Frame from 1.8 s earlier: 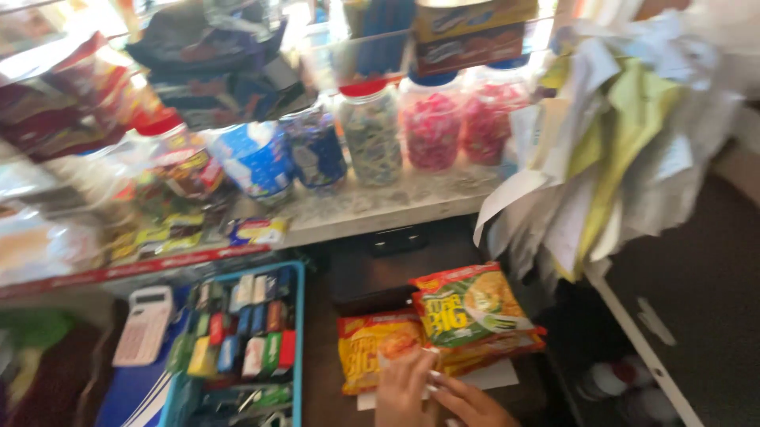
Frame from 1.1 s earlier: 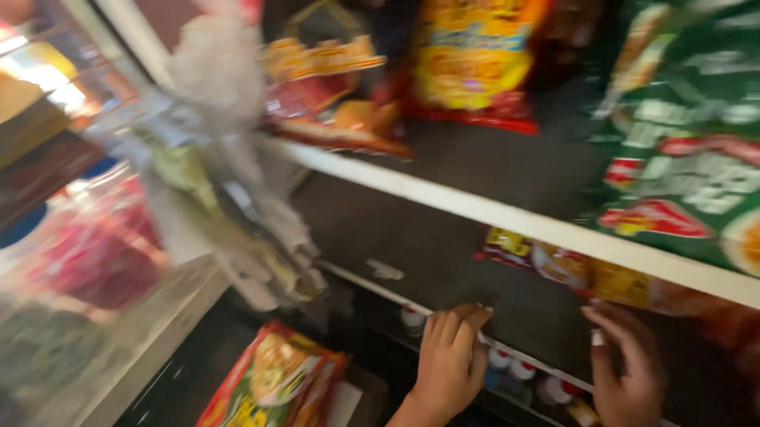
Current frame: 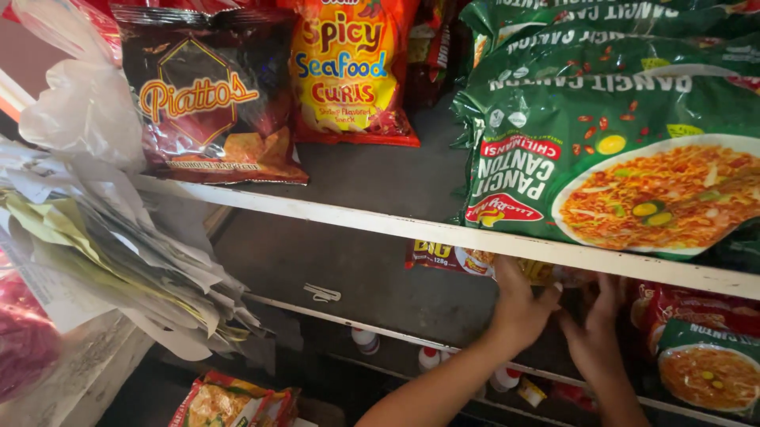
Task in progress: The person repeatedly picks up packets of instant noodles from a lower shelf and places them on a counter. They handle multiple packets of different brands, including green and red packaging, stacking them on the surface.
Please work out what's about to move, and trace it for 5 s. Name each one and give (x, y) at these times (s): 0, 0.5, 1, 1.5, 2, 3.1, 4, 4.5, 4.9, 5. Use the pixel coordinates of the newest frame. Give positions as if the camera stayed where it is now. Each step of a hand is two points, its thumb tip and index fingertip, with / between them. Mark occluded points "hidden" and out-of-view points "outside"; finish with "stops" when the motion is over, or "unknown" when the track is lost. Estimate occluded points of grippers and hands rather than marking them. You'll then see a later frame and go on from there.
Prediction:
yellow Xtra Big noodle packet: (558, 278) (573, 295) (445, 356) outside outside outside outside outside hidden hidden
maroon Xtra Big noodle packet: (454, 257) (454, 257) (454, 257) (454, 257) (454, 257) (454, 257) (477, 274) (334, 355) outside outside
left hand: (557, 286)/(515, 240) (566, 320)/(539, 282) (410, 411)/(378, 360) outside outside (351, 347)/(347, 317) (443, 298)/(423, 262) (316, 412)/(288, 392) outside outside
right hand: (556, 309)/(598, 262) (573, 314)/(593, 283) (498, 325)/(499, 314) outside outside (421, 339)/(404, 324) (499, 296)/(515, 249) (381, 340)/(381, 309) outside outside

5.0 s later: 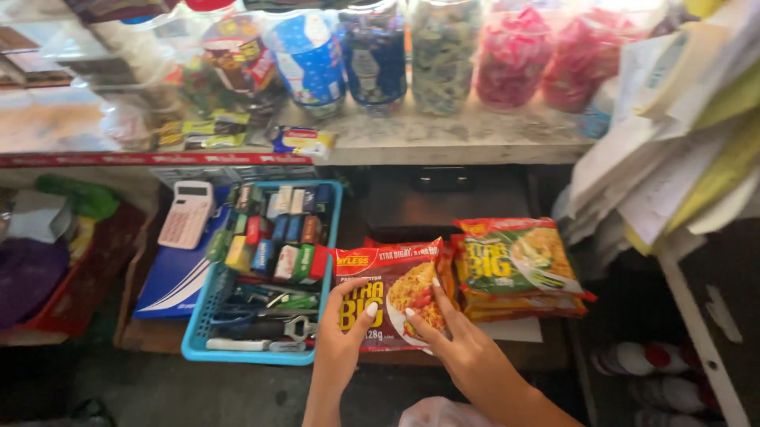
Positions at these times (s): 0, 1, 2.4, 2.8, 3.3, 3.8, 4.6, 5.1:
maroon Xtra Big noodle packet: (389, 297) (415, 282) (415, 282) (415, 282) hidden hidden hidden hidden
yellow Xtra Big noodle packet: hidden hidden outside outside (434, 304) (412, 292) stops
left hand: (375, 306)/(368, 282) (431, 258)/(423, 228) outside outside/(730, 348) (405, 304)/(372, 250) (392, 282)/(381, 252) (567, 347)/(583, 326) outside
right hand: (436, 349)/(415, 314) (479, 367)/(468, 336) outside outside (465, 365)/(469, 293) (450, 323)/(432, 283) (606, 352)/(602, 321) outside

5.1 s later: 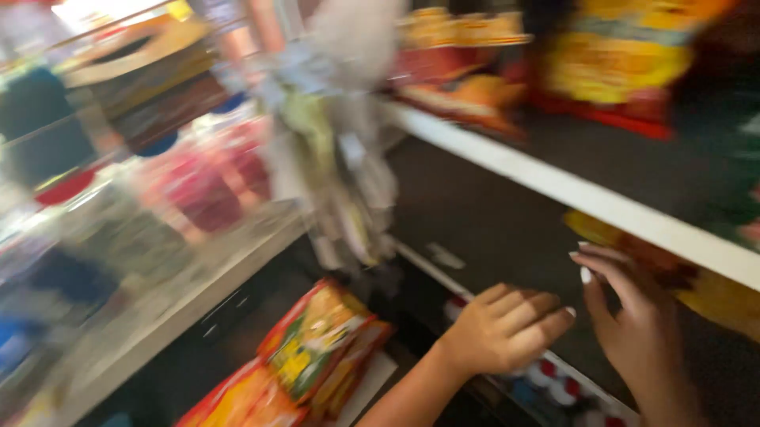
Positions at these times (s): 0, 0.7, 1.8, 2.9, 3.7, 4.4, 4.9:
yellow Xtra Big noodle packet: (617, 243) hidden (291, 339) (218, 340) stops
yellow Xtra Big noodle packet: hidden hidden hidden hidden hidden outside (639, 323)
left hand: (550, 333)/(573, 318) (590, 236)/(584, 233) (246, 377)/(191, 359) (227, 329)/(214, 314) (612, 281)/(611, 264) (745, 323)/(753, 312) (627, 344)/(597, 270)
right hand: (586, 276)/(579, 255) (693, 270)/(672, 260) (340, 338)/(326, 281) (258, 328)/(245, 315) (677, 295)/(677, 281) outside (660, 297)/(662, 282)

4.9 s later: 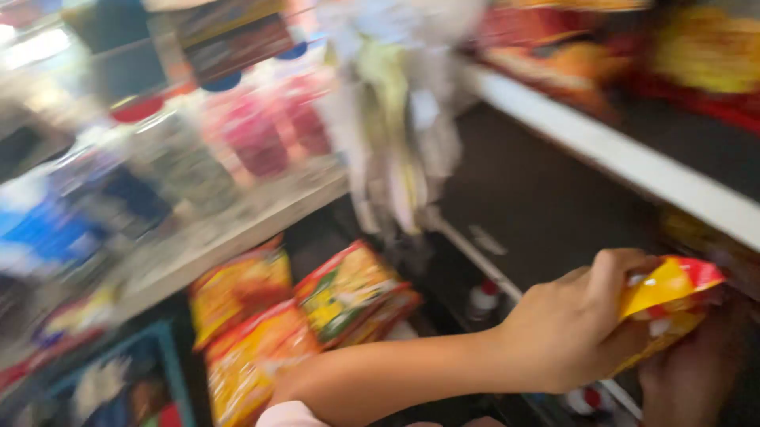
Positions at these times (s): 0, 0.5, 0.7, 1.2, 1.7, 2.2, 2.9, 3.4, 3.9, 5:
yellow Xtra Big noodle packet: (241, 288) (241, 288) (233, 285) (232, 286) (222, 290) (222, 290) (222, 290) (222, 290) (222, 290) hidden
yellow Xtra Big noodle packet: (665, 308) (320, 234) (307, 230) (304, 241) stops
maroon Xtra Big noodle packet: hidden hidden hidden hidden hidden hidden hidden outside (378, 242) (216, 288)
left hand: (650, 324)/(631, 249) (269, 233)/(252, 225) (257, 263)/(247, 245) (255, 298)/(251, 268) (312, 265)/(314, 254) (551, 264)/(549, 257) (726, 315)/(732, 304) (689, 318)/(743, 305) (315, 264)/(288, 230) (269, 263)/(242, 244)
right hand: (690, 295)/(695, 280) (359, 234)/(349, 202) (332, 207)/(318, 193) (325, 233)/(315, 219) (347, 250)/(341, 239) (582, 287)/(572, 270) outside (741, 335)/outside (418, 255)/(416, 220) (295, 256)/(291, 237)

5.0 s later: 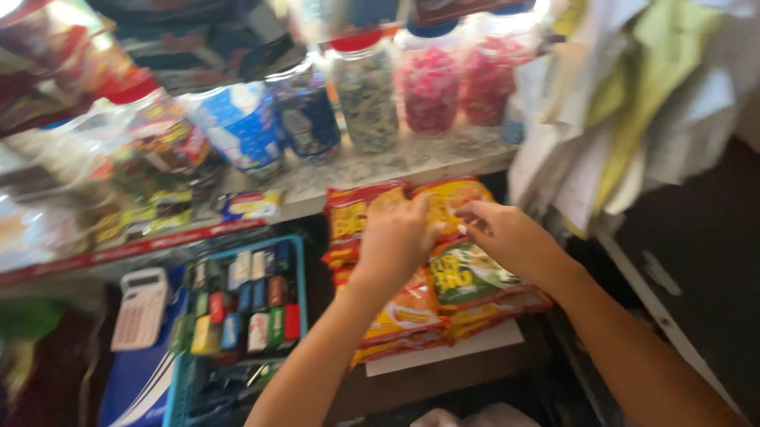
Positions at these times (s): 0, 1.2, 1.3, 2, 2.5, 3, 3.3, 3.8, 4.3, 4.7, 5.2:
maroon Xtra Big noodle packet: hidden hidden outside (666, 352) (453, 218) (448, 214) (472, 223) stops
left hand: (439, 228)/(419, 201) outside outside (623, 348)/(664, 319) (424, 248)/(432, 213) (438, 234)/(433, 223) (599, 279)/(586, 274) outside outside outside (634, 373)/(626, 307)
right hand: (465, 230)/(462, 210) outside outside outside (511, 211)/(492, 193) (498, 223)/(493, 203) (605, 299)/(598, 285) outside outside outside outside

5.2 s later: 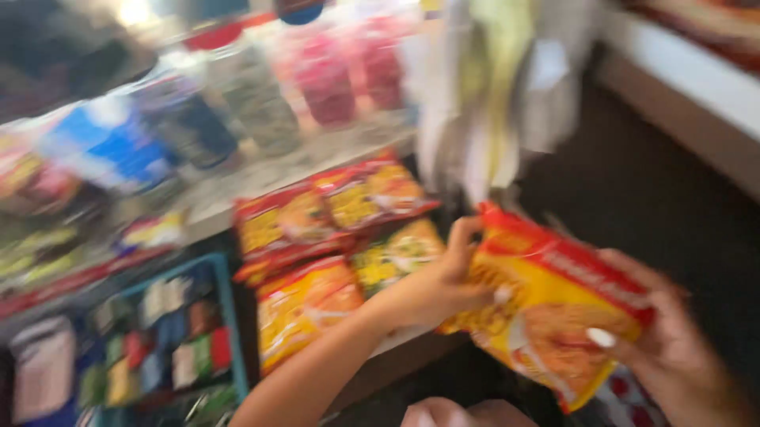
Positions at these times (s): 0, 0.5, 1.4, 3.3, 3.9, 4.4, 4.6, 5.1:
yellow Xtra Big noodle packet: (552, 308) (250, 203) hidden (286, 236) stops
green Pancit Canton noodle packet: hidden hidden hidden outside (454, 393) (447, 371) stops
left hand: (503, 284)/(495, 231) (222, 221)/(196, 191) (469, 390)/(477, 374) outside outside/(439, 375) (447, 412)/(436, 365) (441, 399)/(428, 360) (437, 398)/(426, 362)
right hand: (600, 323)/(615, 254) (291, 200)/(283, 158) (526, 401)/(515, 381) outside (483, 384)/(477, 349) (464, 414)/(445, 352) (470, 391)/(447, 341) (467, 402)/(452, 340)

